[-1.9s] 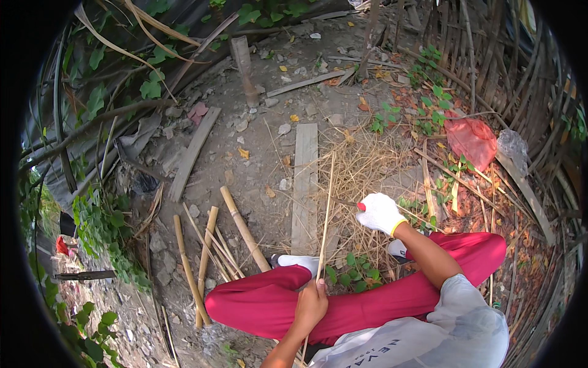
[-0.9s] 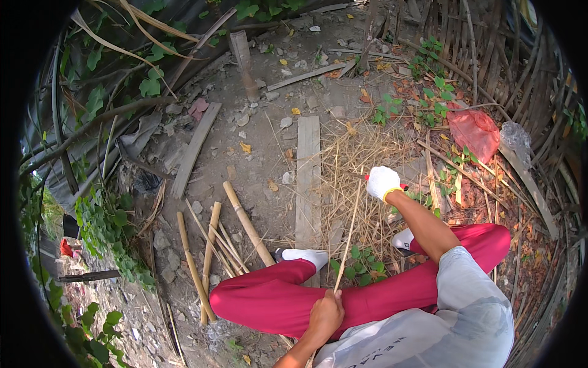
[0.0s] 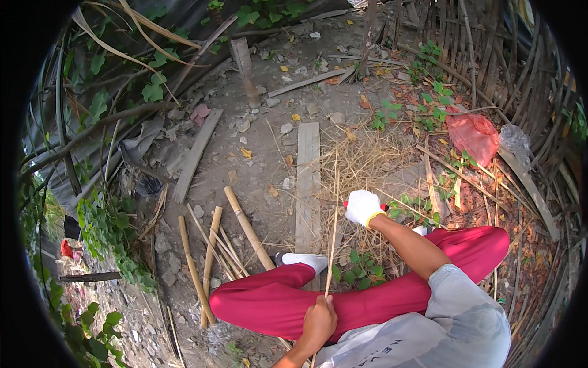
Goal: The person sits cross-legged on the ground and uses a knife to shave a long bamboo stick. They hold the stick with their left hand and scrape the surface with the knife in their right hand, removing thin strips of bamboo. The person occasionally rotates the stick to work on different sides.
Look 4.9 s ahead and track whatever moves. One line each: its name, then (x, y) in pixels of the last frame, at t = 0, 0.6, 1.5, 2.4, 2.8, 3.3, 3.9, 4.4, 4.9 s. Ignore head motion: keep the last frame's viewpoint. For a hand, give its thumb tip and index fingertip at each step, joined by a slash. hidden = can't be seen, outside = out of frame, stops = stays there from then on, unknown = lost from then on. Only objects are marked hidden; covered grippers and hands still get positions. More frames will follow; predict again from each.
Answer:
long thin bamboo strip: (333, 247) (322, 245) (319, 232) (330, 241) (323, 239) (351, 250) (294, 250) (301, 240) (276, 180)
red-handled knife: (348, 205) (378, 184) (330, 241) (343, 226) (334, 238) (388, 180) (373, 188) (356, 207) (358, 209)
left hand: (329, 297)/(325, 306) (317, 295)/(318, 301) (314, 267)/(324, 274) (323, 282)/(329, 291) (321, 275)/(328, 286) (324, 299)/(330, 312) (284, 298)/(281, 300) (272, 256)/(265, 256) (321, 238)/(310, 227)
right hand: (350, 207)/(354, 206) (374, 192)/(381, 192) (332, 247)/(340, 245) (348, 231)/(354, 228) (339, 242)/(344, 239) (382, 179)/(386, 178) (354, 201)/(367, 194) (346, 219)/(349, 205) (341, 215)/(339, 218)

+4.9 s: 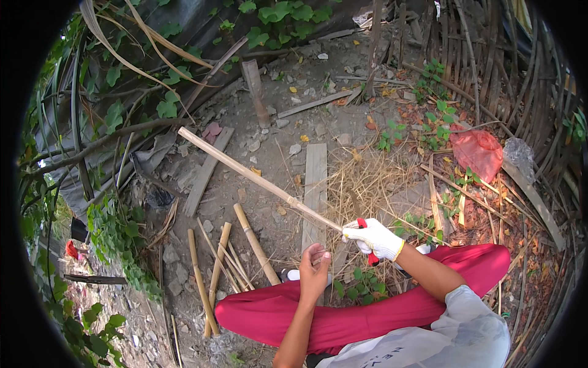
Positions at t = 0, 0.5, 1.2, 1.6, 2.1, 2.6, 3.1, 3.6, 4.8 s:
long thin bamboo strip: (287, 198) (304, 165) (349, 183) (353, 168) (335, 206) (337, 229) (325, 232) (327, 231) (326, 247)
red-handled knife: (363, 226) (359, 230) (367, 220) (368, 219) (349, 233) (344, 227) (333, 220) (336, 220) (430, 182)
left hand: (327, 254)/(317, 243) (349, 256)/(343, 243) (346, 267)/(352, 264) (343, 257)/(343, 251) (330, 263)/(337, 268) (334, 278)/(338, 285) (325, 281)/(327, 285) (326, 284)/(328, 289) (314, 329)/(323, 327)
right hand: (346, 232)/(345, 235) (343, 236)/(336, 233) (347, 223)/(347, 222) (345, 225)/(347, 219) (351, 238)/(356, 238) (346, 228)/(350, 228) (334, 221)/(339, 222) (337, 219)/(341, 219) (425, 181)/(426, 180)

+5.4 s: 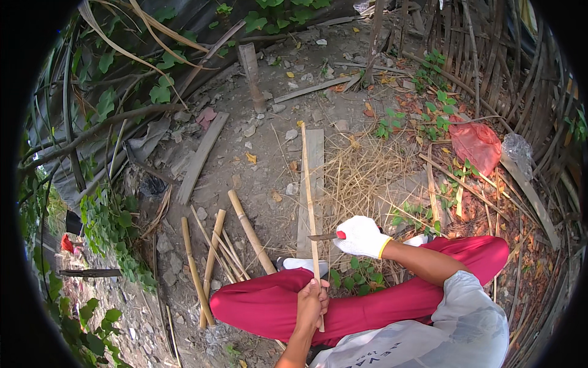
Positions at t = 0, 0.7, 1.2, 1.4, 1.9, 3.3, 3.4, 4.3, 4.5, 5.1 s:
long thin bamboo strip: (311, 210) (317, 232) (321, 236) (319, 233) (314, 209) (348, 240) (346, 246) (317, 234) (322, 222) (326, 238)
red-handled knife: (342, 236) (328, 232) (329, 214) (328, 215) (362, 189) (373, 180) (375, 177) (351, 218) (338, 225) (345, 205)
left hand: (315, 278)/(327, 285) (333, 285)/(329, 291) (330, 288)/(328, 290) (331, 291)/(327, 293) (326, 287)/(321, 293) (324, 317)/(332, 325) (321, 323)/(328, 329) (313, 309)/(325, 307) (319, 306)/(323, 302) (322, 317)/(320, 314)
right hand: (342, 241)/(348, 240) (331, 233)/(336, 232) (330, 213)/(333, 213) (330, 214)/(333, 214) (357, 193)/(363, 194) (371, 181)/(374, 182) (373, 178)/(377, 179) (348, 224)/(356, 225) (339, 230)/(344, 231) (346, 208)/(350, 208)

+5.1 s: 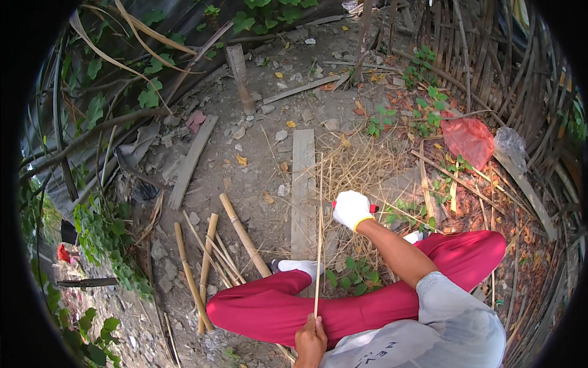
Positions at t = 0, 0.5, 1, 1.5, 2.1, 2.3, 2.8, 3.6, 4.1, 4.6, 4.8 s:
long thin bamboo strip: (320, 239) (335, 262) (328, 236) (326, 233) (340, 246) (336, 241) (307, 255) (318, 229) (335, 246) (314, 255) (314, 241)
red-handled knife: (338, 204) (382, 176) (363, 197) (335, 231) (351, 208) (350, 199) (387, 166) (326, 229) (346, 202) (392, 170) (381, 180)
left hand: (319, 318)/(317, 316) (310, 350)/(310, 345) (319, 313)/(327, 311) (319, 306)/(332, 306) (330, 318)/(338, 322) (324, 318)/(331, 321) (296, 348)/(303, 346) (320, 311)/(324, 307) (326, 323)/(332, 323) (302, 343)/(303, 338) (308, 331)/(312, 326)
right hand: (339, 207)/(344, 208) (378, 176)/(382, 177) (355, 203)/(364, 205) (336, 236)/(344, 235) (352, 211)/(356, 210) (353, 199)/(357, 199) (386, 166)/(388, 167) (328, 235)/(334, 233) (346, 204)/(351, 205) (393, 173)/(396, 172) (379, 185)/(383, 185)

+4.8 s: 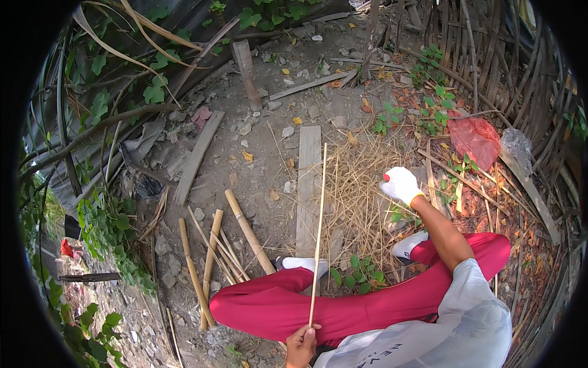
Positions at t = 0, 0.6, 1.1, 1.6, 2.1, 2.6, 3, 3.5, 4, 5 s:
long thin bamboo strip: (319, 239) (318, 235) (323, 258) (302, 238) (314, 226) (322, 225) (327, 240) (341, 262) (311, 242) (336, 236)
red-handled knife: (387, 178) (333, 230) (392, 180) (355, 209) (327, 227) (330, 227) (336, 204) (369, 172) (372, 191) (347, 195)
left hand: (311, 329)/(316, 324) (321, 317)/(321, 314) (308, 350)/(308, 346) (303, 316)/(315, 317) (314, 310)/(316, 308) (324, 310)/(325, 313) (321, 321)/(324, 320) (315, 349)/(318, 344) (307, 318)/(319, 319) (331, 312)/(335, 313)
right hand: (385, 184)/(389, 184) (337, 235)/(342, 232) (389, 178)/(392, 179) (353, 214)/(360, 215) (328, 231)/(336, 232) (332, 232)/(337, 231) (336, 207)/(341, 206) (365, 171)/(370, 172) (375, 195)/(379, 195) (349, 198)/(353, 198)

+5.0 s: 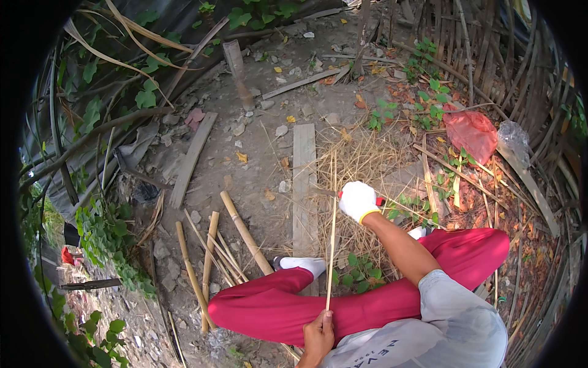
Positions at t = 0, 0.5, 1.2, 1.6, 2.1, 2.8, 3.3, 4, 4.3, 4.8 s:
long thin bamboo strip: (333, 236) (344, 249) (320, 228) (318, 231) (318, 242) (324, 228) (336, 246) (320, 253) (321, 247) (324, 241)
red-handled knife: (343, 194) (385, 167) (328, 227) (326, 228) (370, 183) (332, 225) (348, 191) (389, 183) (374, 189) (347, 211)
left hand: (330, 312)/(333, 313) (320, 346)/(315, 336) (319, 311)/(325, 311) (321, 312)/(325, 312) (311, 324)/(312, 320) (323, 313)/(323, 311) (324, 333)/(328, 332) (309, 341)/(320, 338) (310, 331)/(322, 331) (315, 323)/(328, 322)
right hand: (344, 197)/(349, 197) (383, 168)/(387, 169) (328, 234)/(337, 232) (330, 232)/(335, 229) (369, 189)/(373, 188) (336, 230)/(340, 228) (347, 193)/(353, 193) (387, 183)/(391, 185) (364, 193)/(372, 195) (332, 212)/(337, 224)

